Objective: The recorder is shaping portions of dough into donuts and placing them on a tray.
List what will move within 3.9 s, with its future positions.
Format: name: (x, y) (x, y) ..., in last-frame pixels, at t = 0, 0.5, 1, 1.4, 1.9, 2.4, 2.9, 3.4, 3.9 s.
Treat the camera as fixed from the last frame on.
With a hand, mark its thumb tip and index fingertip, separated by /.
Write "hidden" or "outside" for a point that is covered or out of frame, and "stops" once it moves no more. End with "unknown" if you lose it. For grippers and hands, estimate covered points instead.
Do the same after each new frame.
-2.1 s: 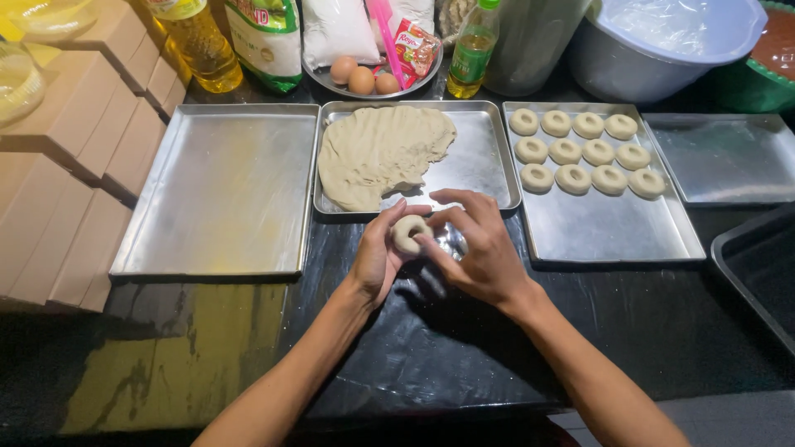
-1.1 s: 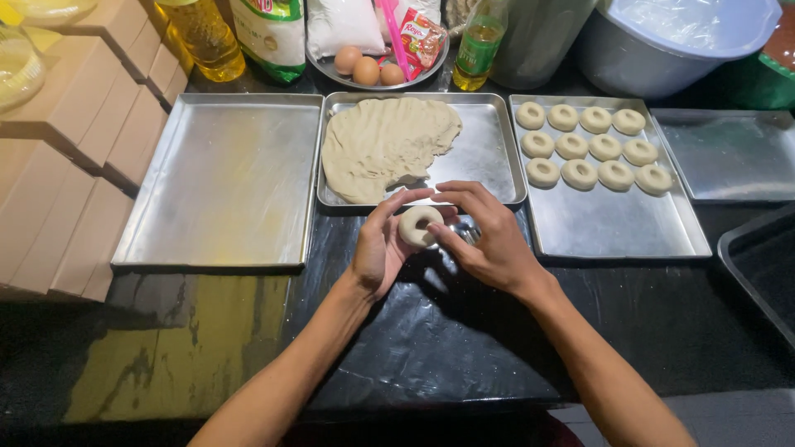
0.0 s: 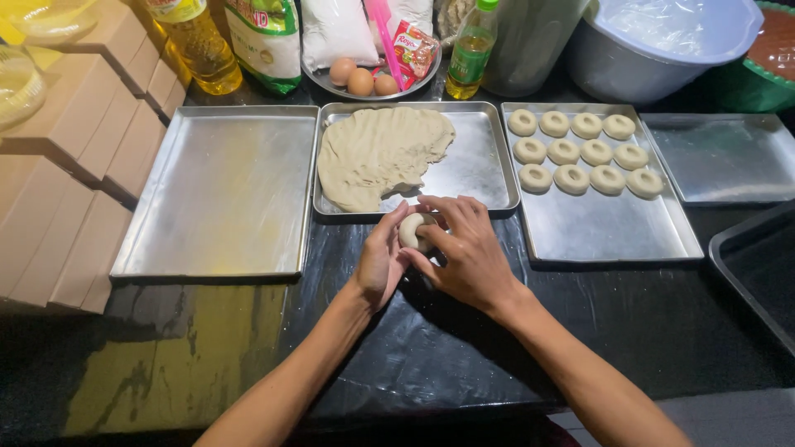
ring-shaped dough donut: (416, 232) (416, 233) (412, 233) (412, 236) (415, 237) (413, 235) (421, 235) (431, 242) (436, 240)
right hand: (408, 257)/(425, 238) (408, 252)/(418, 228) (405, 260)/(419, 242) (426, 232)/(432, 211) (426, 233)/(427, 214) (414, 264)/(411, 209) (415, 260)/(417, 211) (422, 276)/(411, 218) (413, 264)/(418, 207)

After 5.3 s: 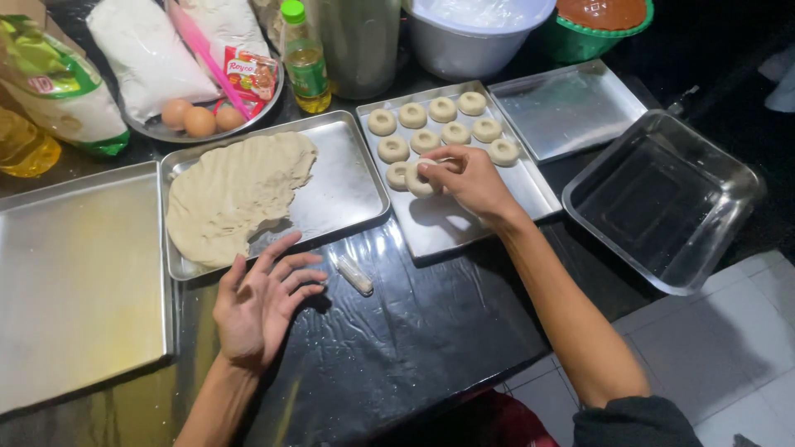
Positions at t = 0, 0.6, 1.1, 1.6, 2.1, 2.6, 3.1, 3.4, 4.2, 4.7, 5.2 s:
ring-shaped dough donut: (422, 178) (409, 187) (405, 191) (405, 190) (404, 189) (403, 191) (402, 190) (403, 190) (403, 189) (405, 190) (382, 215)
left hand: (239, 254)/(302, 236) (245, 244)/(311, 236) (246, 243)/(310, 239) (246, 241)/(310, 239) (247, 242)/(309, 240) (248, 242)/(310, 240) (248, 242)/(310, 240) (247, 243)/(310, 240) (249, 240)/(310, 238) (249, 240)/(311, 238) (236, 239)/(296, 238)
right hand: (423, 169)/(420, 163) (405, 185)/(408, 177) (410, 180)/(417, 177) (410, 189)/(417, 174) (410, 213)/(408, 179) (405, 207)/(395, 185) (422, 197)/(417, 177) (421, 198)/(416, 180) (411, 204)/(401, 176) (418, 215)/(417, 194) (413, 194)/(409, 175)

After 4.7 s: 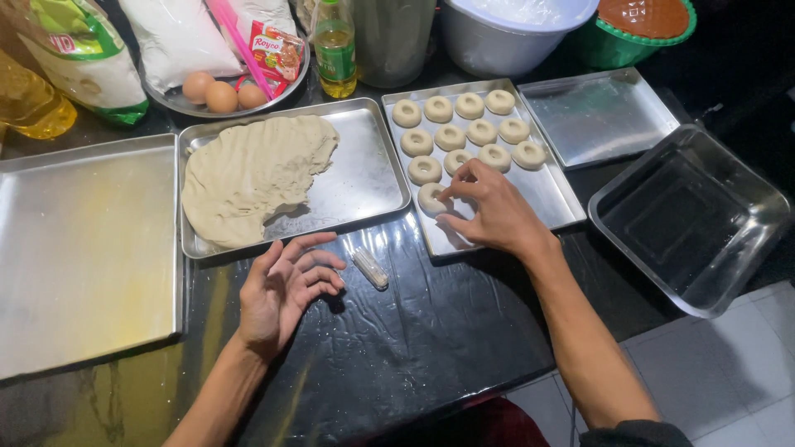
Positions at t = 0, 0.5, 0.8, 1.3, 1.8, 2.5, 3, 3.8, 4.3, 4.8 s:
ring-shaped dough donut: (435, 199) (413, 226) stops
left hand: (274, 241)/(334, 240) (260, 239)/(318, 239) (269, 239)/(284, 239) (245, 255)/(215, 238) (244, 246)/(211, 240) (220, 228)/(180, 217) (212, 227)/(193, 213) (224, 243)/(225, 223) (231, 233)/(225, 222) (238, 236)/(235, 229)
right hand: (443, 222)/(442, 201) (440, 202)/(437, 181) (371, 220)/(369, 202) (270, 243)/(291, 222) (276, 243)/(294, 208) (294, 232)/(265, 202) (244, 251)/(243, 212) (244, 236)/(237, 221) (255, 237)/(232, 215) (250, 230)/(246, 218)

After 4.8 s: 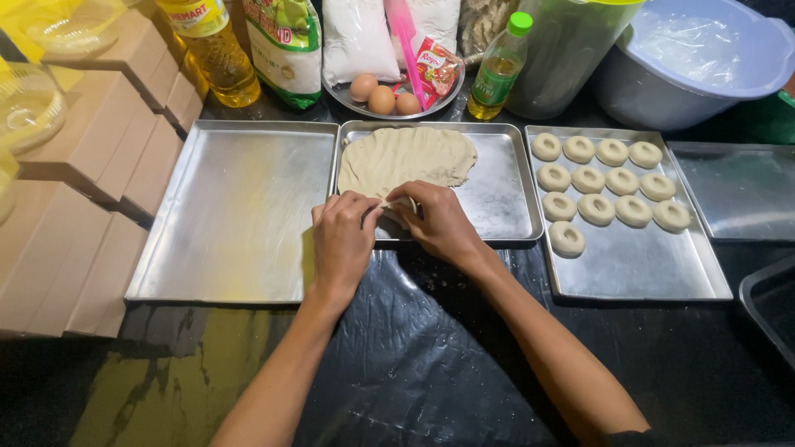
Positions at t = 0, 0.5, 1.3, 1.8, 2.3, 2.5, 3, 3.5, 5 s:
left hand: (380, 211)/(378, 204) (391, 223)/(385, 200) (401, 219)/(400, 206) (409, 220)/(409, 208) (405, 219)/(404, 210) (404, 218)/(403, 208) (406, 218)/(407, 205) (408, 219)/(414, 200) (399, 208)/(405, 201)
right hand: (393, 208)/(392, 197) (419, 206)/(420, 188) (419, 215)/(423, 199) (426, 215)/(424, 203) (433, 207)/(431, 203) (438, 204)/(434, 200) (423, 222)/(434, 202) (422, 211)/(427, 203) (426, 189)/(425, 200)

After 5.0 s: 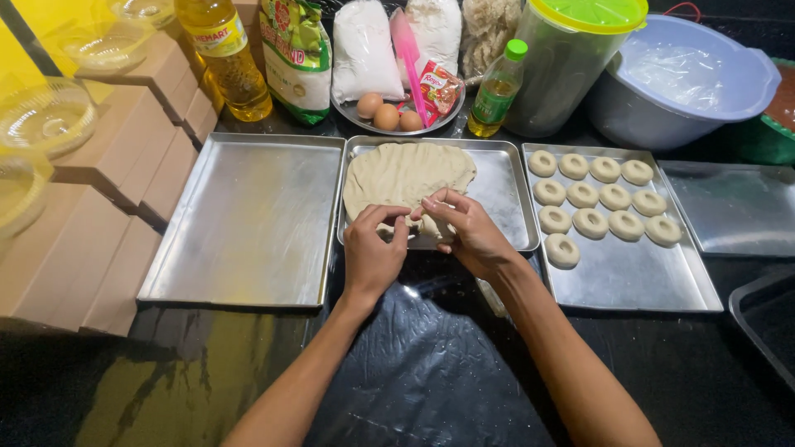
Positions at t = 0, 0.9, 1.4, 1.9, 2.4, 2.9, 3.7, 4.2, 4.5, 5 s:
small lump of dough: (434, 223) (437, 209) (428, 221) (439, 216) hidden hidden (382, 246) (381, 237) (382, 233) (402, 240)
left hand: (403, 218)/(408, 212) (402, 215)/(404, 209) (399, 212)/(401, 209) (386, 205)/(389, 201) (409, 216)/(416, 212) (380, 196)/(416, 210) (381, 205)/(383, 243) (397, 213)/(390, 240) (408, 222)/(403, 222) (393, 204)/(422, 208)
right hand: (429, 200)/(427, 211) (417, 204)/(416, 203) (413, 209)/(414, 242) (422, 205)/(406, 198) (454, 179)/(449, 225) (396, 225)/(381, 195) (406, 230)/(408, 219) (416, 225)/(413, 222) (422, 216)/(416, 206) (418, 233)/(419, 227)

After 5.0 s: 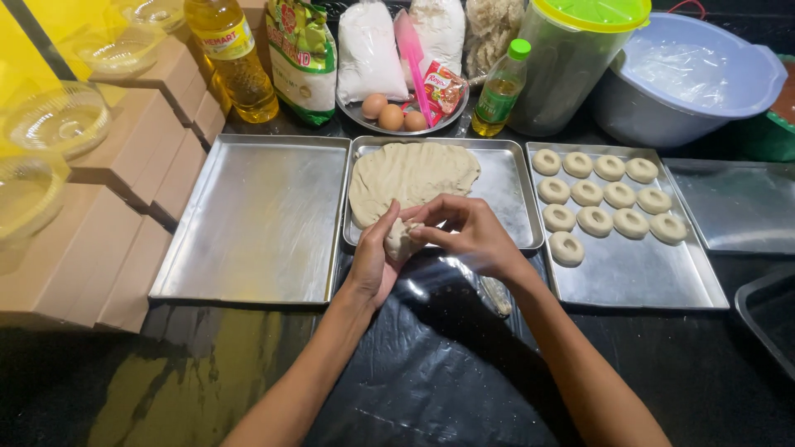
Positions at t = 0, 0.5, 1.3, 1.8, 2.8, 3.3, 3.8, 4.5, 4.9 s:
small lump of dough: (401, 240) (423, 249) (408, 252) (409, 253) (411, 253) (404, 259) (428, 260) (452, 250) (465, 244)
left hand: (392, 204)/(421, 208) (438, 233)/(455, 233) (411, 217)/(399, 267) (437, 232)/(446, 237) (440, 246)/(432, 222) (405, 219)/(416, 247) (405, 226)/(434, 212) (427, 229)/(448, 230) (409, 222)/(431, 222)
right hand: (417, 233)/(417, 227) (447, 253)/(450, 224) (443, 242)/(443, 233) (452, 231)/(450, 225) (467, 220)/(464, 218) (447, 235)/(446, 229) (421, 272)/(424, 222) (455, 231)/(464, 257) (436, 250)/(439, 231)

